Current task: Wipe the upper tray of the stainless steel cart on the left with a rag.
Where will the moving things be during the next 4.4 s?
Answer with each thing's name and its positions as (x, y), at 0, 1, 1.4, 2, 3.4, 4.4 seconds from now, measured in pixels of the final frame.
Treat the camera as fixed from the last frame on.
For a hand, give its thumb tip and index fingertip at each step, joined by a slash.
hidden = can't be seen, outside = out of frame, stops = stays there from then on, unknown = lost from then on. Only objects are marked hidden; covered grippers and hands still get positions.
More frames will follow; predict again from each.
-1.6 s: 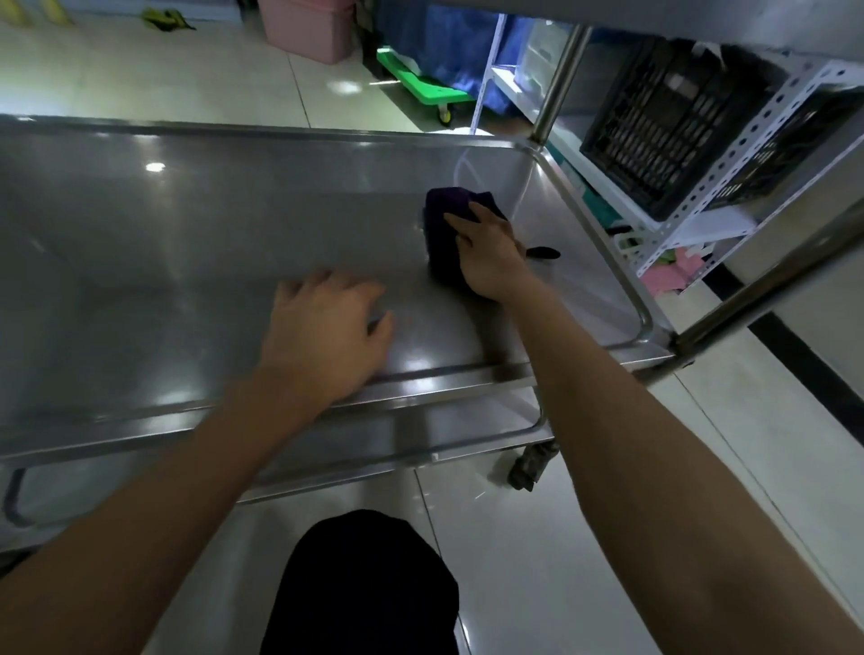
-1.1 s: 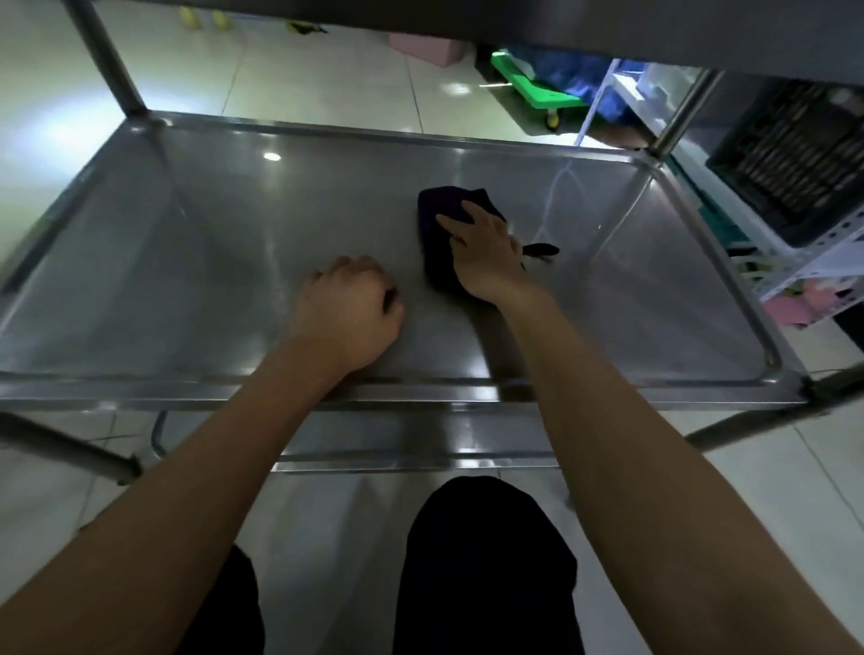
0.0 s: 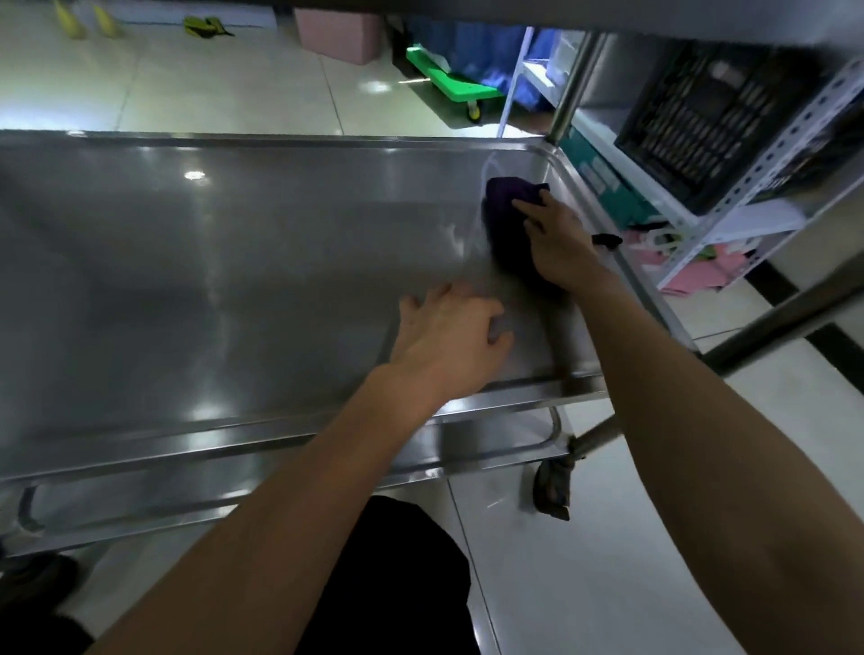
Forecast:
dark purple rag: (520, 227) (589, 304) (569, 304) (416, 330) (181, 464) (117, 443)
left hand: (510, 337)/(495, 330) (549, 387)/(511, 309) (552, 361)/(500, 305) (340, 387)/(331, 337) (97, 530)/(106, 502) (54, 531)/(77, 514)
right hand: (529, 222)/(516, 203) (593, 310)/(589, 290) (553, 316)/(562, 290) (397, 362)/(414, 308) (181, 490)/(180, 459) (119, 460)/(101, 433)

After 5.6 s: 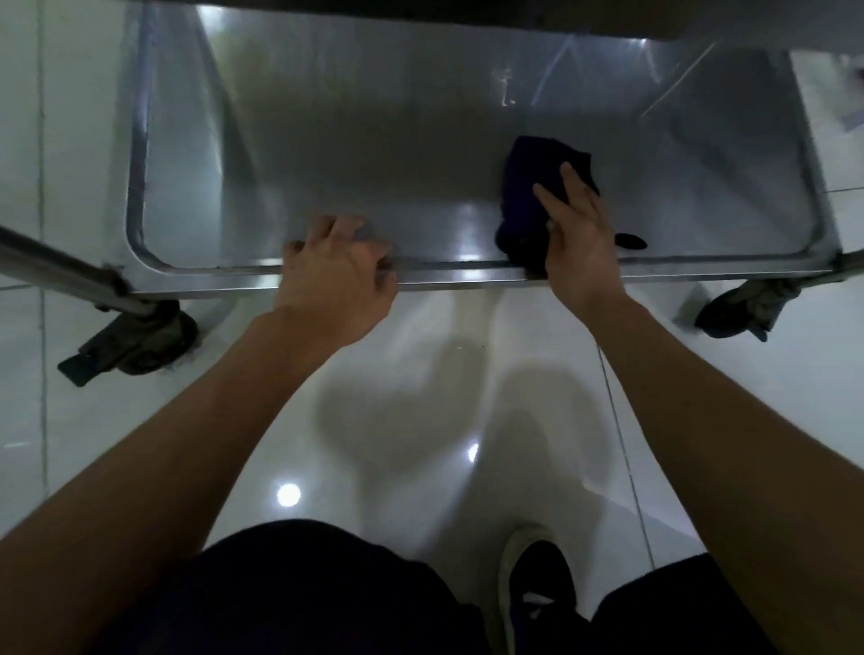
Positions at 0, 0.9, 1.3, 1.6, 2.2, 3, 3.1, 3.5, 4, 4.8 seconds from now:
dark purple rag: (543, 200) (364, 156) (217, 130) (184, 133) (416, 127) (536, 199) (536, 199) (538, 197) (554, 191) (565, 186)
left hand: (387, 273)/(384, 249) (247, 245)/(240, 221) (252, 253)/(209, 235) (251, 255)/(219, 227) (368, 256)/(367, 232) (478, 287)/(473, 244) (478, 277)/(471, 241) (489, 312)/(475, 246) (505, 293)/(484, 233) (522, 236)/(508, 234)
right hand: (562, 226)/(542, 186) (372, 175)/(351, 140) (229, 150)/(192, 118) (202, 151)/(167, 120) (427, 140)/(408, 106) (544, 223)/(523, 190) (545, 224)/(525, 190) (546, 231)/(525, 182) (630, 234)/(626, 170) (548, 205)/(536, 167)

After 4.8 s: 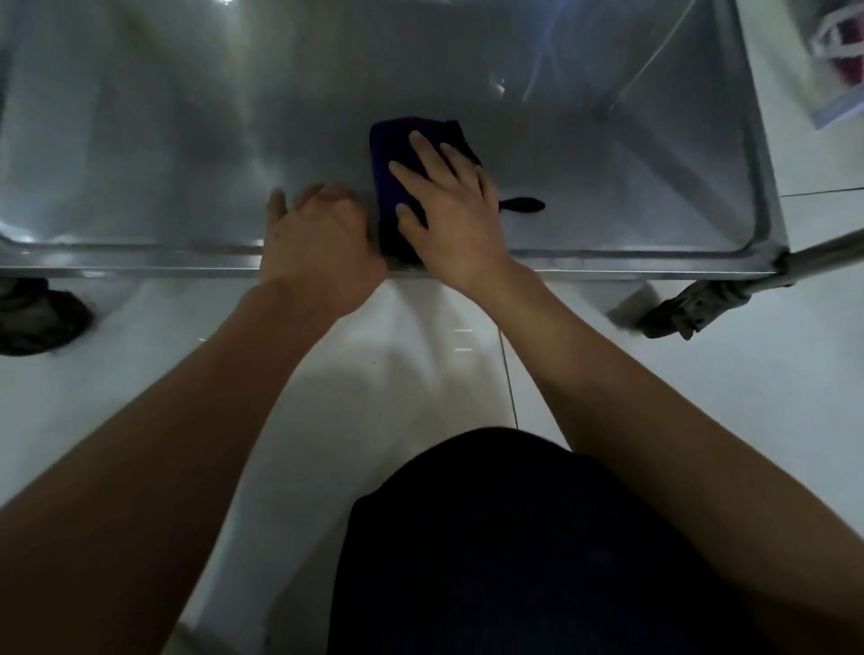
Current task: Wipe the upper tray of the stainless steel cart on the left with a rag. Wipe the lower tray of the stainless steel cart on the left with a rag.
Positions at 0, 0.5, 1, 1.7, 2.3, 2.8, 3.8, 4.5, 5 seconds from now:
dark purple rag: (420, 184) (623, 186) (718, 190) (429, 118) (499, 105) (710, 121) (708, 244) (775, 346) hidden
left hand: (361, 240)/(359, 239) (526, 243)/(529, 217) (562, 244)/(563, 219) (386, 208)/(390, 190) (464, 202)/(452, 175) (617, 207)/(608, 194) (635, 279)/(622, 230) (676, 289)/(681, 247) unknown
right hand: (404, 206)/(396, 164) (609, 203)/(608, 166) (703, 193)/(700, 158) (414, 138)/(400, 94) (488, 115)/(479, 79) (696, 116)/(696, 83) (667, 282)/(687, 233) (749, 400)/(766, 337) unknown

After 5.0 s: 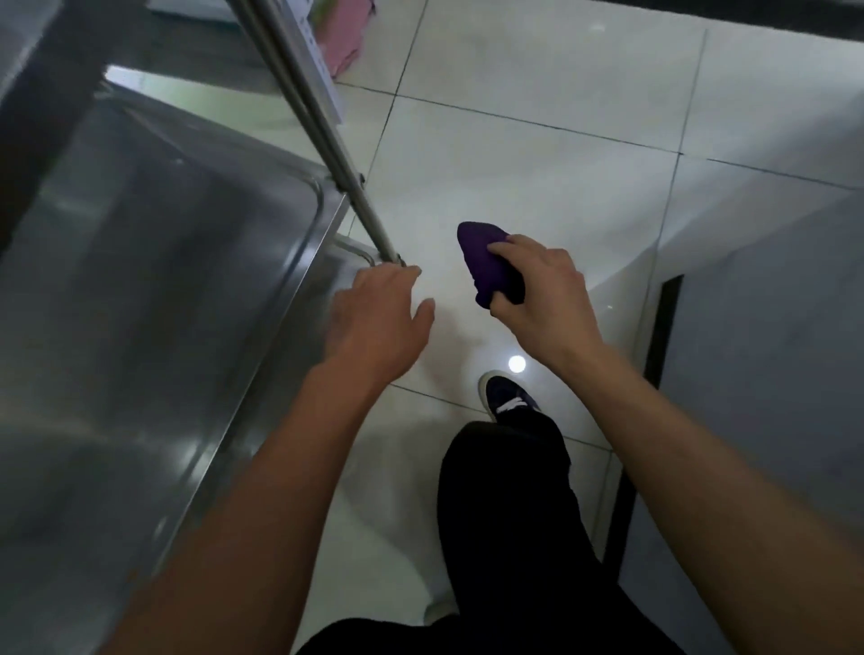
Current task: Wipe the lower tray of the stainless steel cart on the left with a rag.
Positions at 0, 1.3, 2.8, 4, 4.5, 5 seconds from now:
dark purple rag: (489, 262) hidden hidden outside outside outside

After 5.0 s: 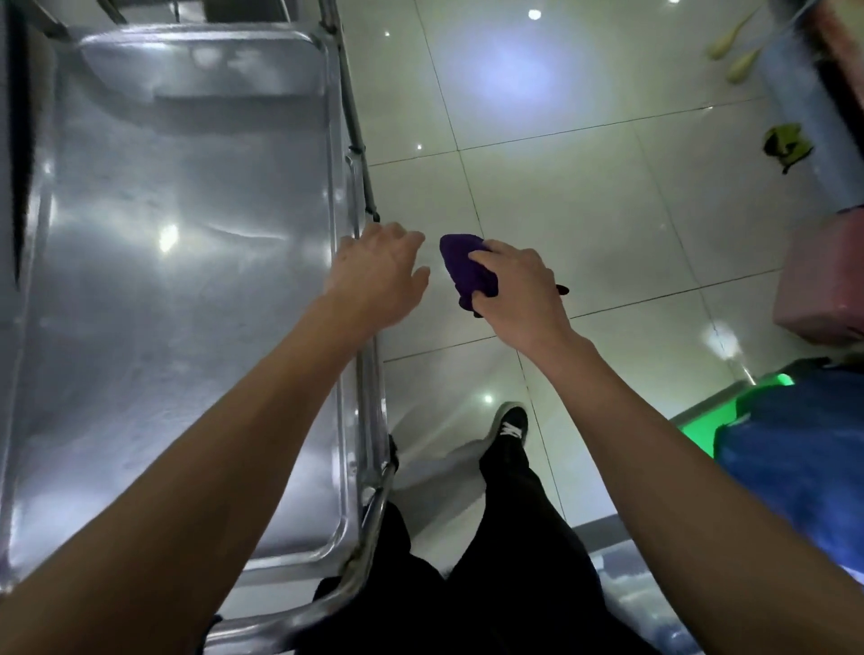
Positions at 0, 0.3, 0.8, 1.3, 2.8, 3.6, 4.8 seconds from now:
dark purple rag: (468, 270) (561, 230) (542, 141) (495, 94) (409, 317) (357, 326) (336, 271)
left hand: (426, 265)/(414, 238) (503, 225)/(487, 198) (490, 155)/(472, 146) (456, 121)/(435, 121) (429, 357)/(411, 362) (375, 341)/(369, 344) (360, 296)/(353, 301)
right hand: (480, 291)/(474, 256) (575, 248)/(562, 218) (558, 153)/(537, 130) (515, 100)/(488, 88) (419, 317)/(402, 320) (356, 327)/(340, 327) (336, 272)/(321, 271)

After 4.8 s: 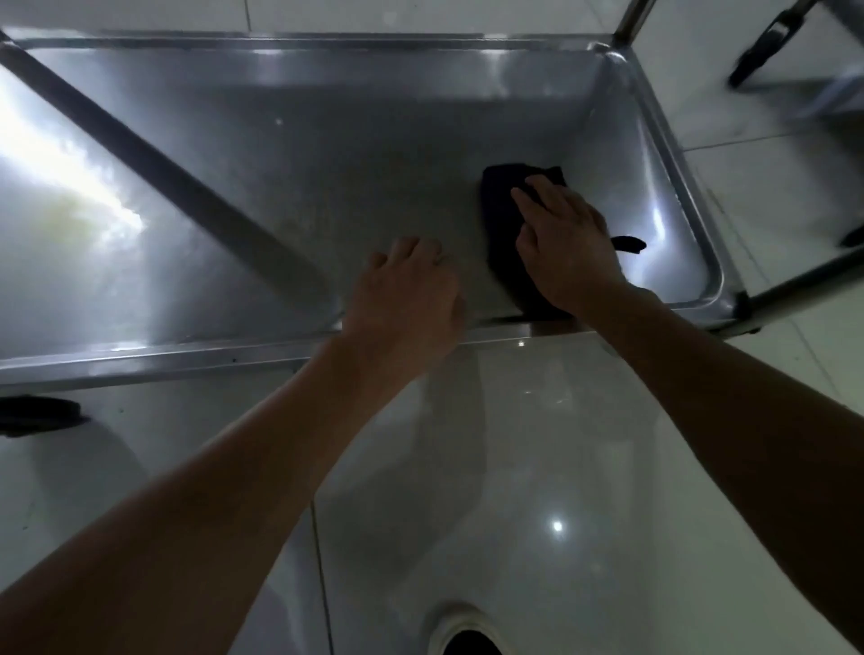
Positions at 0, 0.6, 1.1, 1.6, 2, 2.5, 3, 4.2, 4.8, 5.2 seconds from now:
dark purple rag: (527, 232) (644, 245) (491, 265) (462, 293) (644, 289) (632, 218) (460, 230) (407, 285) (283, 292) (283, 296)
left hand: (454, 290)/(440, 277) (528, 280)/(513, 279) (417, 349)/(399, 307) (427, 368)/(412, 319) (554, 357)/(537, 325) (570, 302)/(564, 273) (375, 327)/(375, 304) (294, 402)/(307, 350) (160, 424)/(171, 372) (111, 440)/(123, 391)
right hand: (526, 225)/(521, 190) (646, 239)/(639, 210) (480, 270)/(474, 231) (462, 307)/(456, 266) (646, 297)/(645, 263) (629, 204)/(629, 177) (440, 235)/(439, 200) (391, 301)/(392, 260) (268, 315)/(268, 274) (267, 322)/(266, 275)

